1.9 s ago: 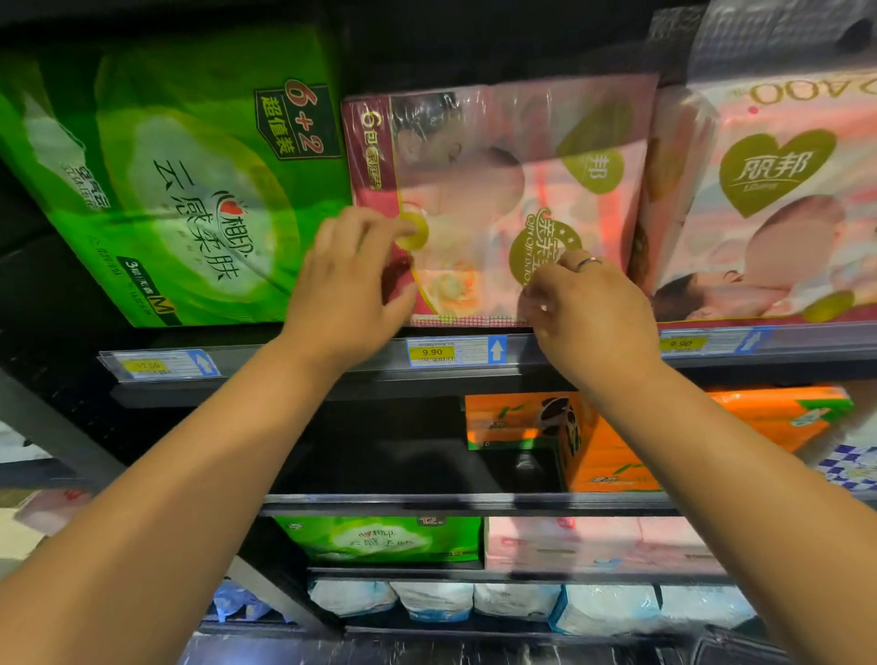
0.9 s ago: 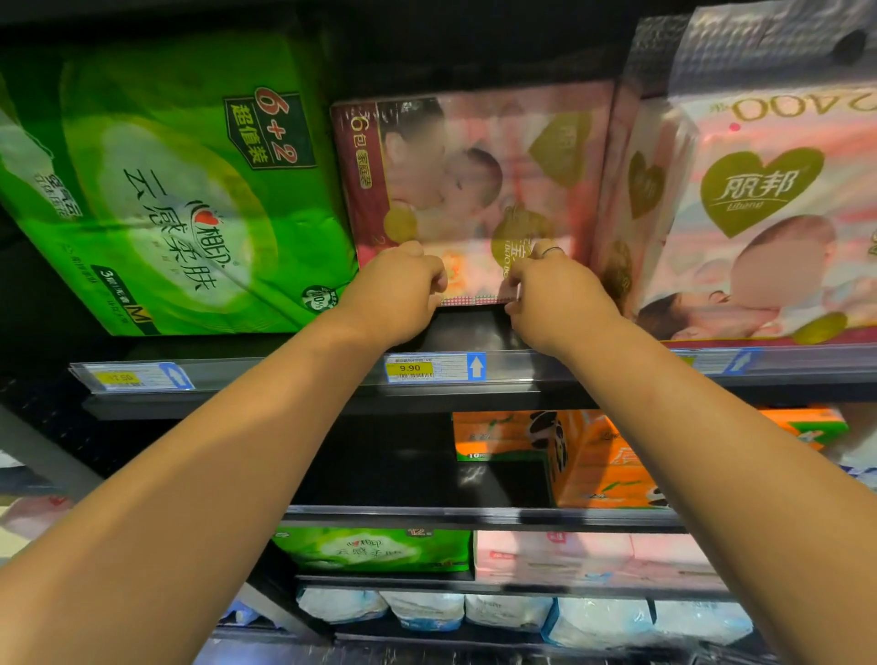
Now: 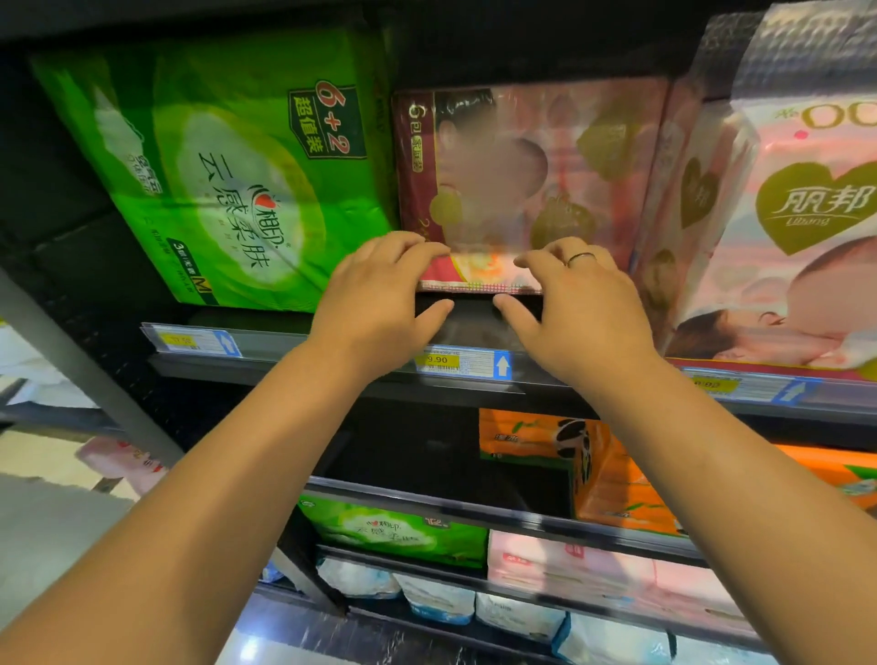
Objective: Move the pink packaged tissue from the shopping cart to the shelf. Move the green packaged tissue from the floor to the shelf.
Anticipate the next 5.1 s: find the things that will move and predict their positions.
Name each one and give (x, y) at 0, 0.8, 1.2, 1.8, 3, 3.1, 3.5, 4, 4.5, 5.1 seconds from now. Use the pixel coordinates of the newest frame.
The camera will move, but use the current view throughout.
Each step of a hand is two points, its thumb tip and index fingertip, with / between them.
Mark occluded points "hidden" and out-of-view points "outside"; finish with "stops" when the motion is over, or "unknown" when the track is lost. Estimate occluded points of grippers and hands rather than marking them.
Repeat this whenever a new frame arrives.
left hand: (448, 298)/(443, 241) outside outside unknown
right hand: (500, 291)/(521, 251) outside outside outside outside outside outside outside outside outside

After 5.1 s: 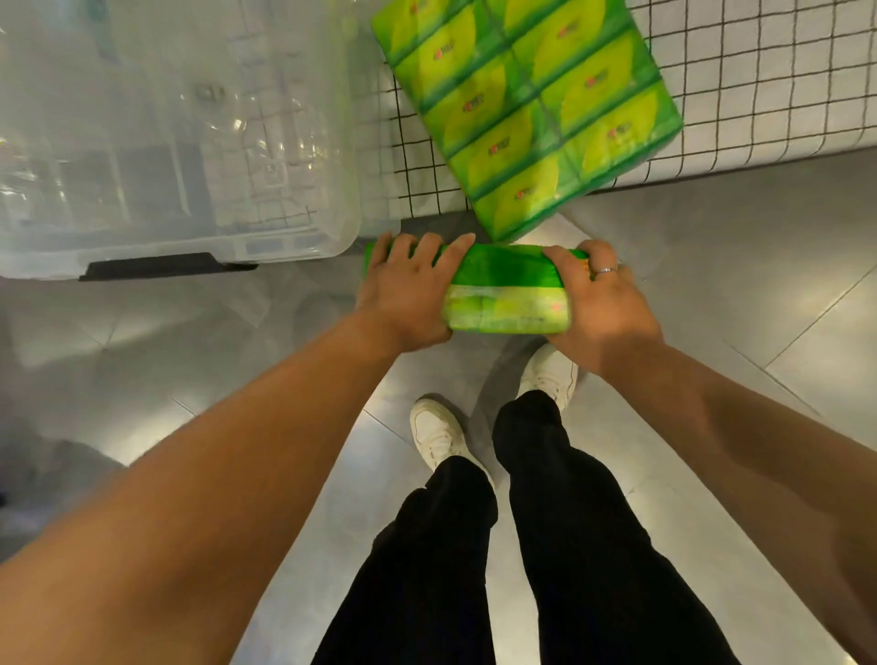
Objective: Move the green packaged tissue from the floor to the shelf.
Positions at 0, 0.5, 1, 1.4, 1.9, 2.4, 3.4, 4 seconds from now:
green tissue multipack: (476, 289) (535, 334) outside outside outside outside outside outside
left hand: (452, 325)/(461, 232) (480, 572)/(427, 314) unknown
right hand: (550, 325)/(553, 248) (742, 564)/outside unknown

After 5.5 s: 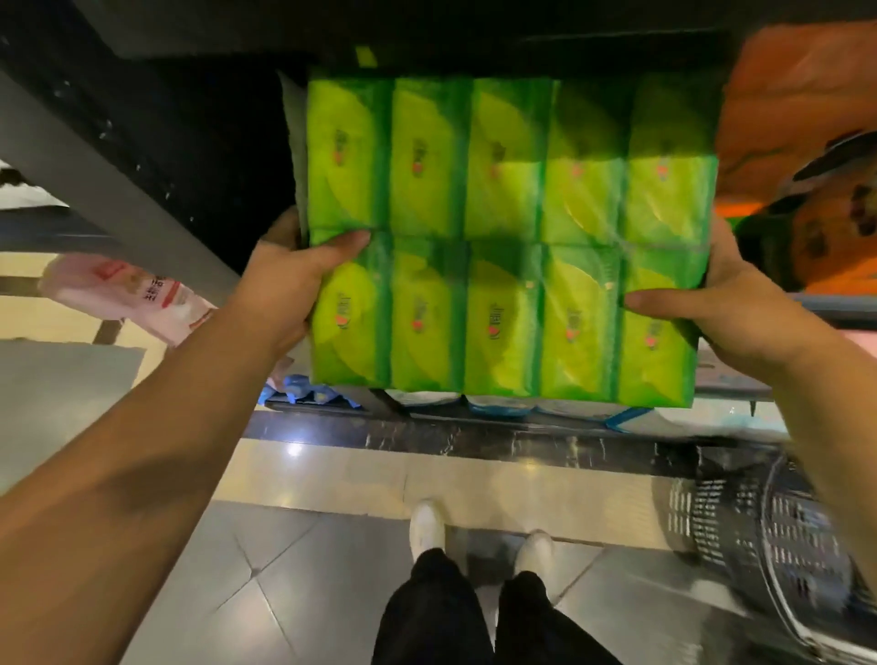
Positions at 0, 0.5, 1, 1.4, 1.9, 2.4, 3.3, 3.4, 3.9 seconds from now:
green tissue multipack: (504, 240) (490, 193) (487, 143) (487, 124) (484, 137) (482, 105) (466, 95) (466, 93) (448, 126)
left hand: (362, 235)/(346, 202) (344, 216)/(320, 166) (346, 162)/(326, 118) (362, 143)/(315, 87) (382, 228)/(326, 137) (392, 193)/(298, 110) (414, 197)/(417, 133) (415, 197)/(417, 130) (410, 254)/(396, 157)

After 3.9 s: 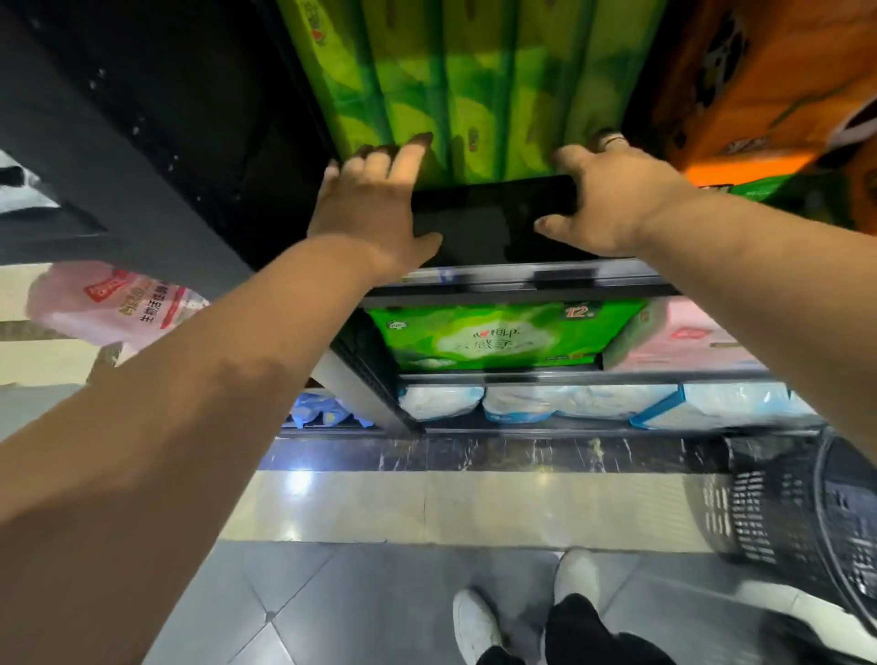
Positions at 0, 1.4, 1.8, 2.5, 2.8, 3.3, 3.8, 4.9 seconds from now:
right hand: (538, 220)/(555, 148) outside unknown

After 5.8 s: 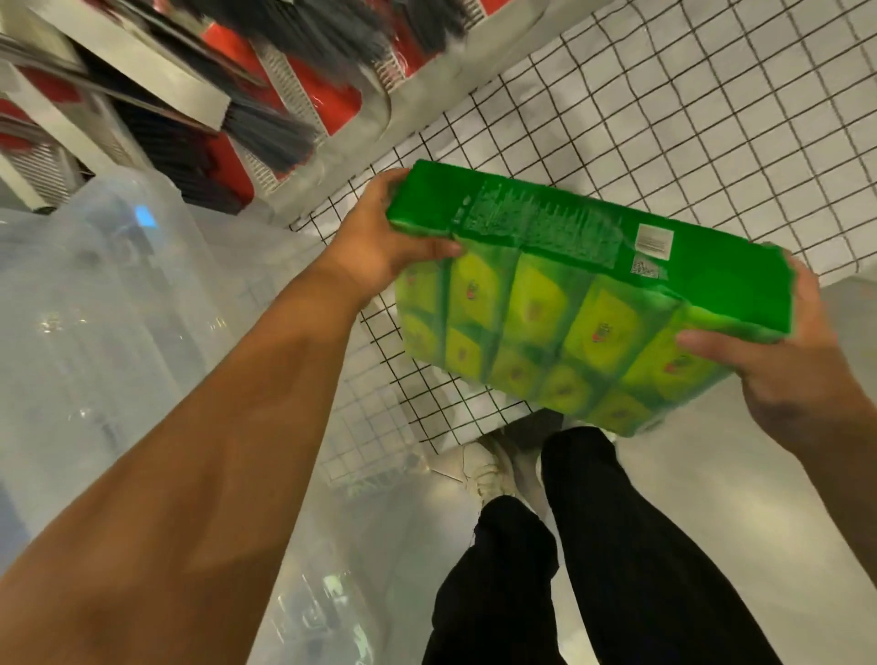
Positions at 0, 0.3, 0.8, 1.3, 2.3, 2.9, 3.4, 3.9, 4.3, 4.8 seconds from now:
green tissue multipack: (575, 295) outside hidden hidden hidden hidden hidden hidden hidden hidden
left hand: (463, 246)/(416, 166) (634, 189)/(530, 28) unknown
right hand: (693, 340)/(744, 249) outside unknown

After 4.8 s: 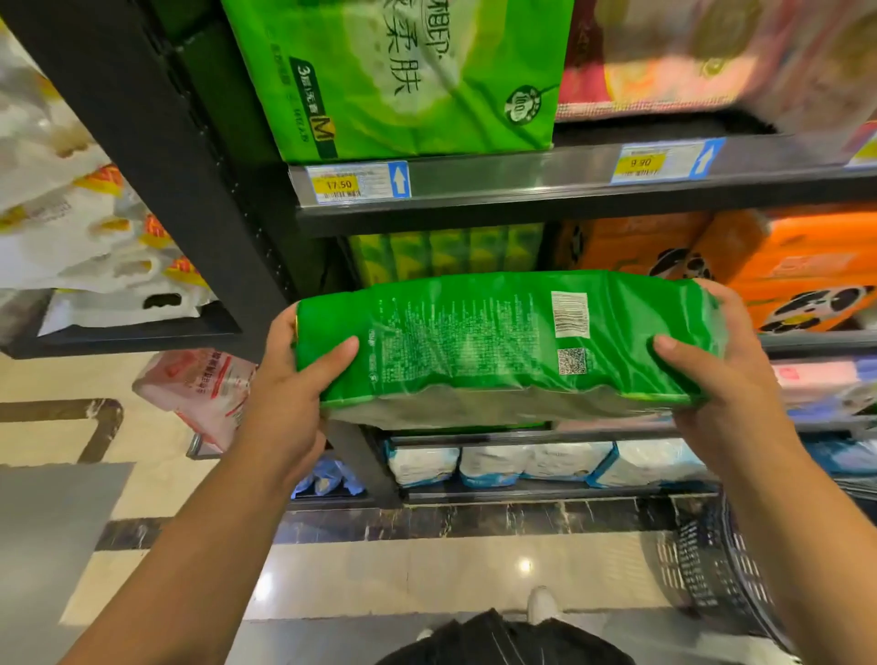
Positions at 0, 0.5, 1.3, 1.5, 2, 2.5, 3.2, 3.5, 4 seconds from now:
green tissue multipack: (507, 350) (505, 308) (479, 284) (472, 295) (460, 279) (465, 287) (458, 282) (448, 279) (445, 278)
left hand: (353, 344)/(327, 302) (359, 325)/(323, 285) (349, 295)/(318, 262) (360, 302)/(331, 272) (380, 294)/(321, 262) (376, 291)/(320, 272) (409, 331)/(385, 288) (402, 326)/(382, 278) (401, 331)/(395, 305)
right hand: (653, 343)/(678, 286) (637, 303)/(674, 251) (599, 283)/(623, 234) (582, 294)/(601, 258) (606, 239)/(605, 240) (528, 288)/(595, 243) (523, 304)/(565, 274) (517, 296)/(560, 273) (494, 321)/(506, 299)

